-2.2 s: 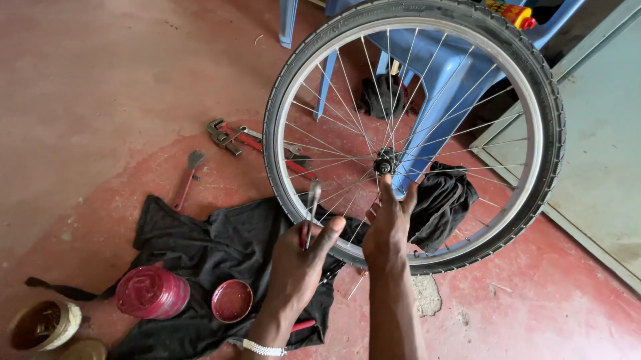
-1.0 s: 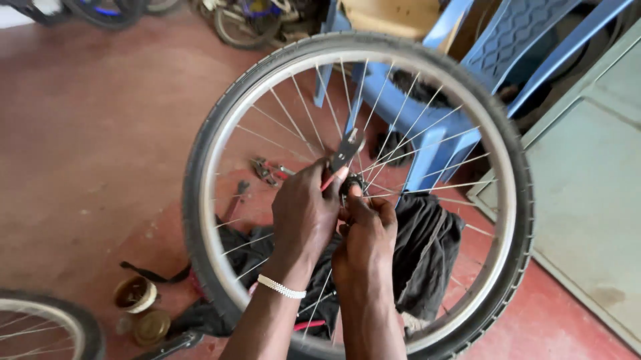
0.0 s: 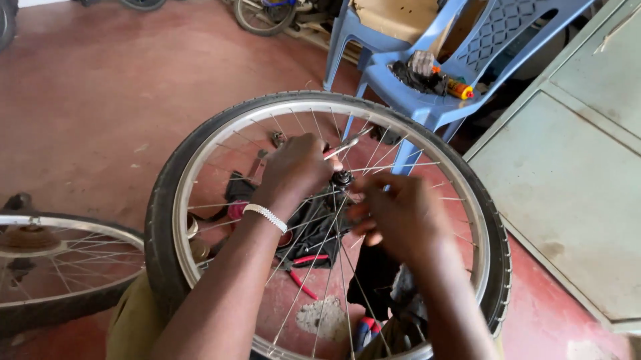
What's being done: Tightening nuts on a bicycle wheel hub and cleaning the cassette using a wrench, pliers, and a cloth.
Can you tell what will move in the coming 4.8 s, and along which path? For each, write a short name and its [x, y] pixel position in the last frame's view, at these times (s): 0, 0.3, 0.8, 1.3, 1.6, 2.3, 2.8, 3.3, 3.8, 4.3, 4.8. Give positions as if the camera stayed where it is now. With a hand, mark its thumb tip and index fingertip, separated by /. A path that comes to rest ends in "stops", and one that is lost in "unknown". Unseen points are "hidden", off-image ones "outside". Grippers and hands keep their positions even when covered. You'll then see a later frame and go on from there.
bicycle wheel with black tire: [329, 228] [324, 229] [324, 229] [324, 229] [324, 229] [324, 229] [338, 232] [341, 234] [335, 236] stops
red-handled flat cone wrench: [324, 156] [325, 155] [322, 141] [335, 127] [334, 126] [283, 181] [287, 181] [282, 204] [306, 237] [290, 179] [299, 172]
silver combination wrench: [340, 148] [343, 143] [347, 133] [352, 122] [355, 127] [407, 177] [390, 204] [388, 205] stops
left hand: [330, 157]/[324, 165] [329, 167]/[321, 169] [337, 156]/[335, 131] [334, 134]/[332, 132] [337, 138]/[334, 136] [280, 192]/[283, 182] [283, 194]/[282, 185] [296, 200]/[291, 202] [321, 214]/[313, 210] [298, 172]/[295, 171] [302, 190]/[307, 174]
right hand: [359, 184]/[352, 194] [348, 129]/[345, 147] [377, 121]/[365, 136] [363, 118]/[346, 131] [382, 117]/[365, 129] [438, 113]/[406, 130] [355, 171]/[358, 169] [351, 182]/[352, 179] [349, 179]/[351, 172] stops

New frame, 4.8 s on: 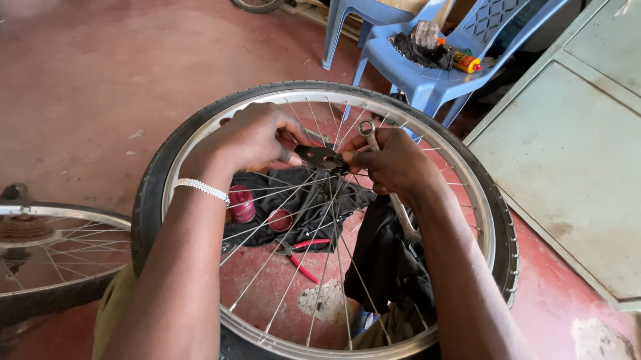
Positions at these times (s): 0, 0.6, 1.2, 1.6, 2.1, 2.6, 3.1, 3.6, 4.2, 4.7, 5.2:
bicycle wheel with black tire: [325, 220] [327, 220] [325, 221] [332, 224] [336, 221] [334, 221] [338, 214] [338, 217] [331, 220] [333, 224] [334, 231]
red-handled flat cone wrench: [292, 151] [293, 138] [303, 142] [308, 134] [315, 137] [307, 134] [311, 134] [297, 162] [294, 165] [293, 173] [289, 181]
silver combination wrench: [389, 185] [383, 174] [387, 181] [387, 183] [392, 186] [390, 187] [391, 184] [393, 186] [391, 188] [399, 198] [417, 158]
left hand: [296, 171]/[302, 153] [297, 161]/[311, 149] [302, 152]/[321, 146] [300, 146]/[324, 144] [301, 138]/[325, 146] [306, 157]/[327, 146] [311, 157]/[331, 146] [308, 180]/[316, 163] [314, 183]/[320, 165] [323, 183]/[326, 172] [314, 170]/[324, 155]
right hand: [347, 157]/[351, 151] [339, 165]/[348, 156] [349, 159]/[349, 150] [350, 165]/[349, 156] [360, 165]/[355, 154] [358, 166]/[355, 158] [358, 165]/[355, 155] [351, 162]/[353, 156] [348, 161]/[352, 152] [372, 134]/[362, 150] [463, 69]/[405, 103]

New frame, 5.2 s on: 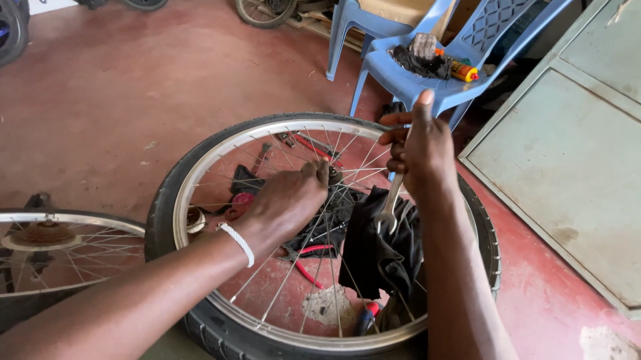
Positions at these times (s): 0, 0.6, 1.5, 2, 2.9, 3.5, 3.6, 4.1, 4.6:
bicycle wheel with black tire: [322, 235] [316, 169] [263, 113] [258, 113] [264, 113] [282, 120] [298, 127] [348, 156] [307, 212]
red-handled flat cone wrench: [285, 192] [293, 126] [277, 173] [272, 175] [277, 171] [274, 178] [272, 189] [292, 113] [308, 164]
silver combination wrench: [401, 170] [478, 202] [346, 139] [342, 147] [340, 156] [331, 170] [327, 178] [534, 133] [470, 148]
small black cloth: [383, 245] [383, 245] [383, 245] [383, 245] [383, 245] [383, 245] [383, 245] [383, 245] [382, 165]
left hand: [308, 182]/[317, 168] [290, 136]/[297, 131] [300, 133]/[287, 129] [298, 133]/[285, 128] [301, 129]/[289, 127] [299, 136]/[291, 143] [297, 135]/[292, 141] [297, 130]/[300, 121] [297, 176]/[318, 143]
right hand: [436, 93]/[389, 122] [530, 170]/[530, 158] [338, 111]/[337, 122] [336, 120]/[335, 117] [337, 121]/[337, 118] [344, 126]/[337, 134] [354, 139]/[343, 143] [609, 74]/[576, 75] [334, 140]/[343, 122]

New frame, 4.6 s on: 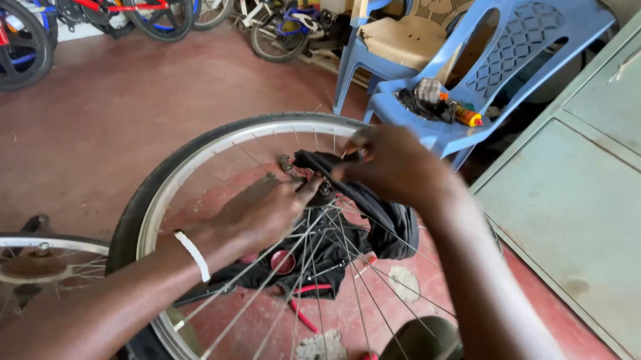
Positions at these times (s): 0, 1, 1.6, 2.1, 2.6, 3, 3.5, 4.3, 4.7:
bicycle wheel with black tire: [306, 245] [284, 270] [286, 272] [286, 271] [288, 266] [291, 267] [294, 261] [293, 267] [300, 263]
red-handled flat cone wrench: [309, 195] [237, 221] [235, 220] [236, 209] [240, 203] [242, 204] [246, 202] [249, 204] [253, 202]
silver combination wrench: [474, 185] [343, 211] [356, 219] [362, 224] [350, 221] [347, 205] [344, 185] [364, 224] [349, 224]
small black cloth: [381, 208] [345, 201] [349, 209] [344, 207] [317, 213] stops
left hand: [297, 207]/[320, 175] [272, 221]/[274, 212] [270, 219]/[268, 218] [271, 223]/[281, 202] [266, 208]/[289, 197] [267, 209]/[292, 194] [273, 209]/[294, 191] [270, 214]/[288, 204] [281, 211]/[295, 193]
right hand: [334, 176]/[344, 157] [301, 210]/[297, 206] [313, 198]/[318, 201] [319, 206]/[320, 203] [299, 205]/[302, 197] [308, 187]/[306, 180] [315, 191]/[311, 184] [328, 207]/[321, 194] [350, 223]/[357, 246]

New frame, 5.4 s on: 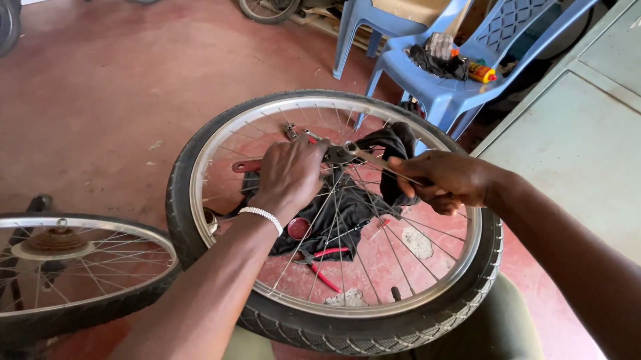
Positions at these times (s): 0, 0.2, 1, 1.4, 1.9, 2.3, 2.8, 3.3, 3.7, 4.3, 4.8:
silver combination wrench: [396, 171] [395, 173] [443, 101] [400, 189] [387, 181] [366, 190] [362, 190] [325, 191] [336, 191] [366, 148] [356, 151]
small black cloth: [394, 155] [394, 155] [394, 155] [394, 155] [394, 155] [394, 155] [394, 155] [394, 155] [394, 155] [403, 180] [393, 187]
left hand: [315, 168]/[325, 148] [313, 168]/[325, 148] [316, 169]/[327, 144] [316, 168]/[328, 144] [312, 171]/[324, 149] [312, 166]/[323, 156] [311, 160]/[327, 154] [310, 163]/[316, 171] [314, 171]/[314, 173] [317, 174]/[318, 166] [317, 157]/[307, 150]
right hand: [398, 168]/[411, 196] [392, 165]/[412, 195] [401, 115]/[394, 143] [390, 169]/[376, 162] [387, 173]/[387, 177] [367, 179]/[362, 190] [361, 175]/[352, 188] [333, 184]/[327, 181] [347, 176]/[336, 175] [363, 156]/[360, 149] [346, 170]/[344, 159]

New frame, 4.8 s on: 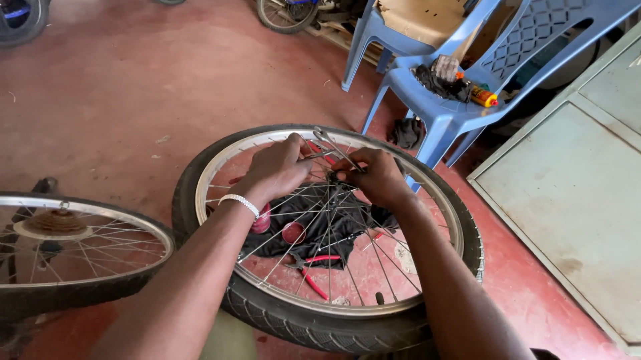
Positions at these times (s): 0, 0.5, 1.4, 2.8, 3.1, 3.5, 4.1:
red-handled flat cone wrench: [290, 164] [288, 166] [286, 161] [293, 166] [315, 137] [306, 123] [253, 112]
silver combination wrench: [351, 162] [344, 163] [393, 135] [374, 141] [369, 132] [342, 139] [250, 98]
small black cloth: [381, 200] [381, 198] [378, 175] [358, 160] [361, 144] [356, 139] [397, 125]
left hand: [312, 164]/[304, 157] [305, 167]/[304, 161] [302, 166]/[299, 152] [304, 166]/[304, 156] [328, 138]/[314, 131] [324, 113]/[336, 142] [272, 82]/[264, 108]
right hand: [339, 179]/[339, 169] [335, 179]/[340, 171] [377, 151]/[381, 151] [365, 140]/[374, 151] [366, 137]/[374, 138] [338, 149]/[348, 127] [386, 118]/[406, 130]

